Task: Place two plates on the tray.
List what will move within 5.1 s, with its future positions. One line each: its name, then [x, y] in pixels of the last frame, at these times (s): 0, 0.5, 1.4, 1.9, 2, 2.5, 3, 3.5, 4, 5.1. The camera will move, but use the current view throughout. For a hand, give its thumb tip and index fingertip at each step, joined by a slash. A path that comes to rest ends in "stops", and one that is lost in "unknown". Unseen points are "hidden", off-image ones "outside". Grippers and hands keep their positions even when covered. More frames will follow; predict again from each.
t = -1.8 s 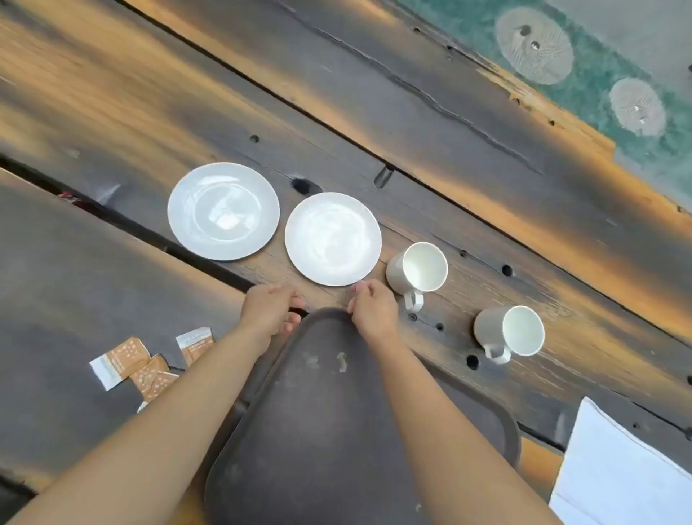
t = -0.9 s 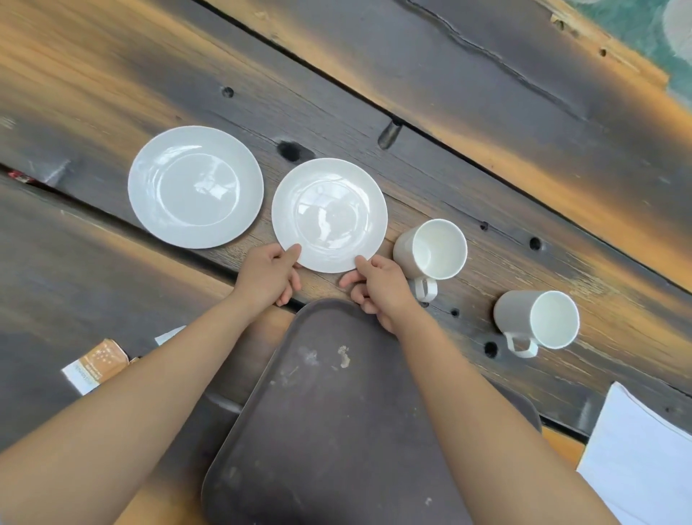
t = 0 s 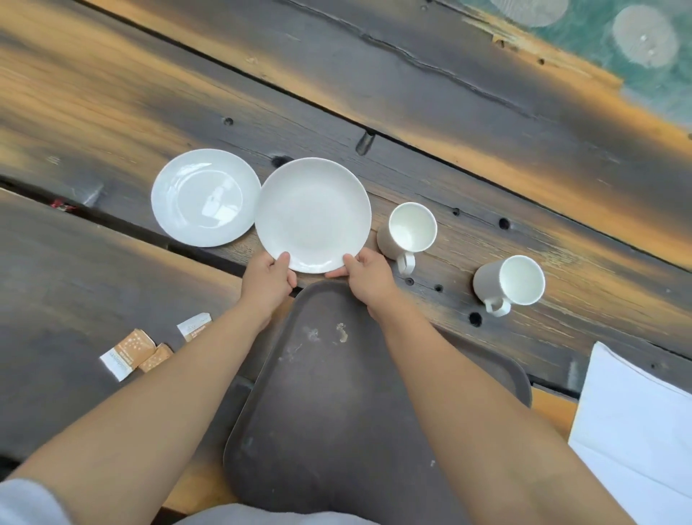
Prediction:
white round plate: [314, 214] [341, 306] [448, 429] [462, 427] [465, 427] [469, 412] [467, 408] [467, 405] [470, 402] [480, 394]
left hand: [284, 256]/[290, 272] [304, 340]/[308, 362] [399, 446]/[394, 480] [417, 447]/[413, 475] [421, 447]/[417, 477] [431, 436]/[428, 462] [429, 430]/[427, 456] [431, 428]/[430, 452] [436, 425]/[432, 446] [373, 414]/[376, 435]
right hand: [348, 257]/[339, 259] [374, 352]/[363, 349] [465, 482]/[454, 478] [482, 482]/[469, 477] [487, 481]/[476, 479] [492, 464]/[482, 464] [490, 458]/[477, 456] [493, 458]/[479, 455] [495, 455]/[480, 452] [443, 460]/[428, 469]

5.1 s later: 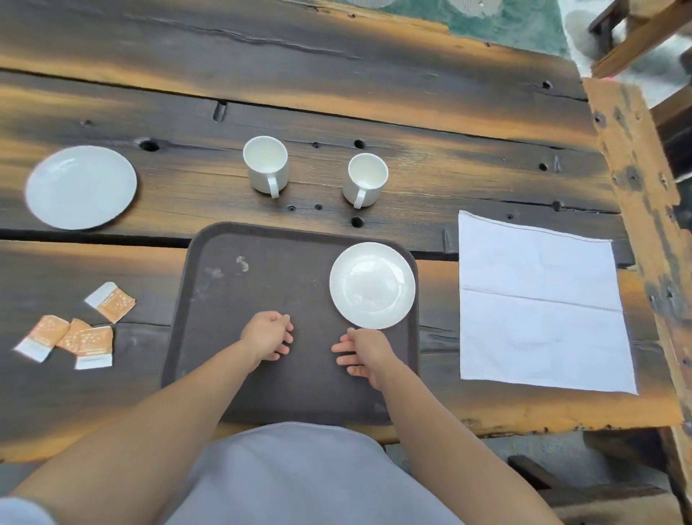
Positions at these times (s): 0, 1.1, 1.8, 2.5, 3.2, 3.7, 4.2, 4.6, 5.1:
white round plate: [81, 187] [81, 187] [81, 187] [99, 197] [146, 237] [214, 262] [276, 286] [289, 285] [274, 279]
left hand: [284, 315]/[291, 330] [107, 263]/[113, 267] [89, 231]/[93, 234] [92, 226]/[98, 232] [137, 271]/[139, 278] [206, 309]/[209, 314] [262, 328]/[265, 335] [273, 326]/[278, 332] [259, 319]/[265, 323]
right hand: [351, 330]/[342, 341] [161, 238]/[159, 243] [130, 218]/[130, 222] [127, 207]/[128, 211] [175, 251]/[172, 253] [244, 293]/[240, 296] [302, 324]/[301, 326] [315, 324]/[313, 325] [298, 316]/[299, 316]

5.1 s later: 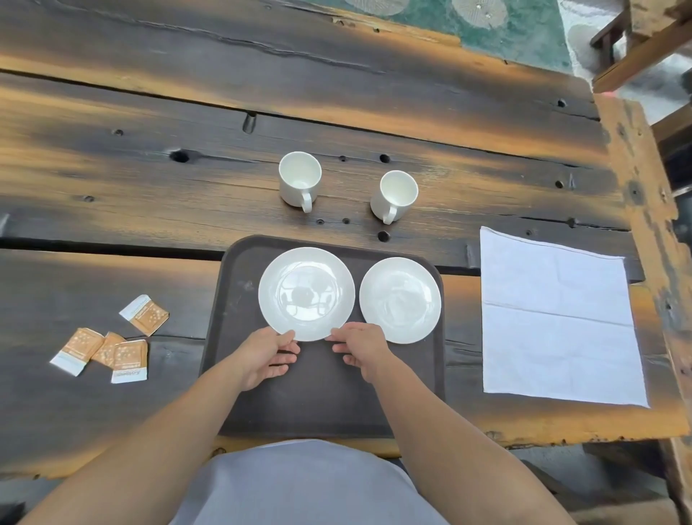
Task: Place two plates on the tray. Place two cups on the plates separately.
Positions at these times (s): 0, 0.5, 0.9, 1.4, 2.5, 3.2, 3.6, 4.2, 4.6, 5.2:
left hand: [293, 333]/[297, 337] [289, 329]/[293, 334] [293, 329]/[296, 335] [295, 329]/[298, 332] [302, 343]/[299, 349] [369, 340]/[371, 346] [384, 312]/[384, 315] [378, 216]/[374, 209] [387, 213]/[379, 183] [397, 228]/[385, 195]
right hand: [333, 331]/[333, 332] [330, 327]/[328, 328] [332, 328]/[331, 329] [333, 332]/[332, 331] [353, 345]/[349, 345] [415, 338]/[407, 338] [400, 296]/[392, 297] [405, 219]/[411, 213] [390, 219]/[398, 192] [395, 232]/[400, 201]

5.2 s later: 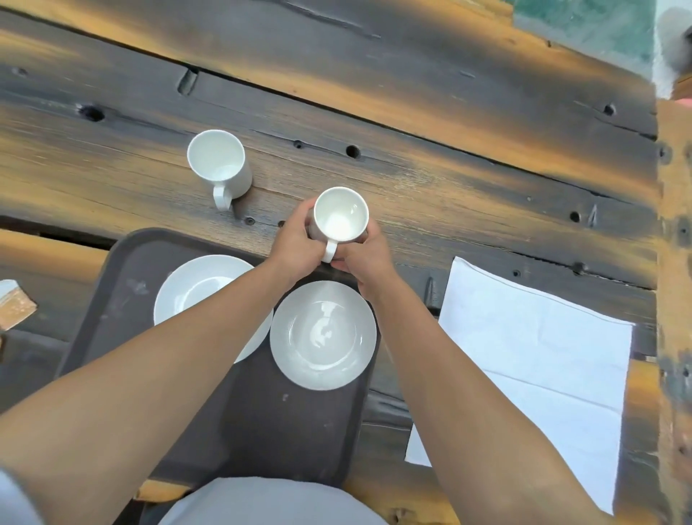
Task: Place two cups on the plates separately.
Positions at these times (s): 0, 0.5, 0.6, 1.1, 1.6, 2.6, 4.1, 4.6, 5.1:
white mug: [339, 220] [335, 300] [337, 321] [327, 360] [324, 348] [336, 334] [334, 341] stops
left hand: [330, 250]/[325, 203] [334, 328]/[316, 277] [339, 354]/[316, 298] [327, 390]/[305, 336] [324, 378]/[301, 325] [325, 371]/[313, 321] [185, 339]/[192, 331] [207, 230]/[209, 220] [221, 199]/[201, 159]
right hand: [323, 255]/[342, 215] [323, 340]/[342, 283] [327, 360]/[344, 300] [322, 397]/[333, 344] [323, 385]/[332, 336] [337, 351]/[346, 317] [234, 327]/[227, 311] [249, 231]/[248, 220] [233, 192]/[250, 159]

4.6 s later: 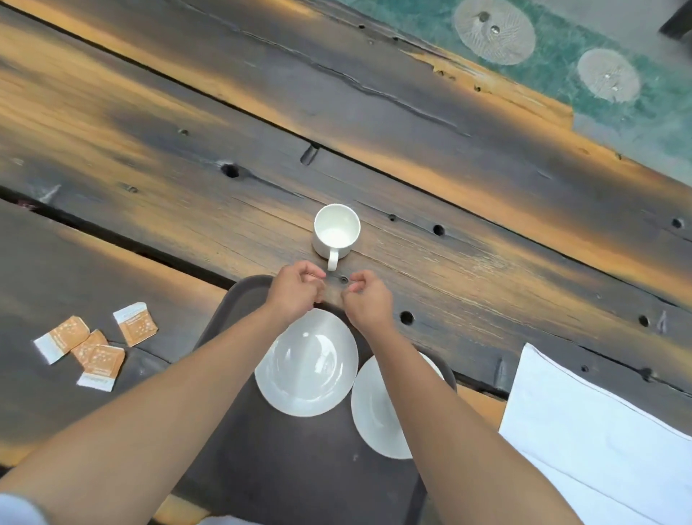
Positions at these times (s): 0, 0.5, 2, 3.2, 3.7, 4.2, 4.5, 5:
white mug: [335, 233] [335, 231] [303, 365] [312, 357] [317, 363] stops
left hand: [319, 286]/[324, 279] [329, 258]/[315, 221] [314, 383]/[288, 332] [322, 382]/[292, 340] [321, 391]/[291, 346] [312, 441]/[290, 399] [363, 510]/[361, 489] outside
right hand: [352, 292]/[349, 281] [340, 254]/[355, 226] [294, 409]/[310, 341] [306, 381]/[321, 338] [332, 385]/[340, 348] [351, 441]/[351, 411] [378, 521]/[371, 504] outside

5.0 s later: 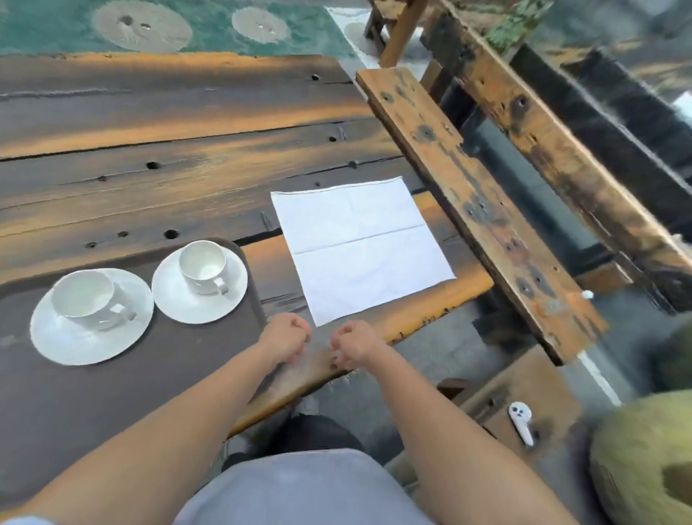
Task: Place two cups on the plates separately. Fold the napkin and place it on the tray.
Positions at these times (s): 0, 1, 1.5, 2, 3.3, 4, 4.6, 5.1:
white cloth napkin: [362, 239] [362, 239] [361, 246] [360, 250] [389, 269] [383, 272] [373, 277] [370, 278]
left hand: [300, 337]/[308, 337] [330, 225]/[335, 232] [316, 196]/[315, 192] [304, 201]/[303, 195] [320, 264]/[328, 254] [332, 307]/[336, 298] [334, 327]/[333, 317] [329, 337]/[328, 330]
right hand: [341, 345]/[335, 347] [399, 215]/[397, 221] [393, 186]/[386, 185] [390, 183]/[380, 181] [460, 233]/[448, 229] [456, 254]/[444, 254] [446, 272]/[434, 274] [445, 286]/[436, 280]

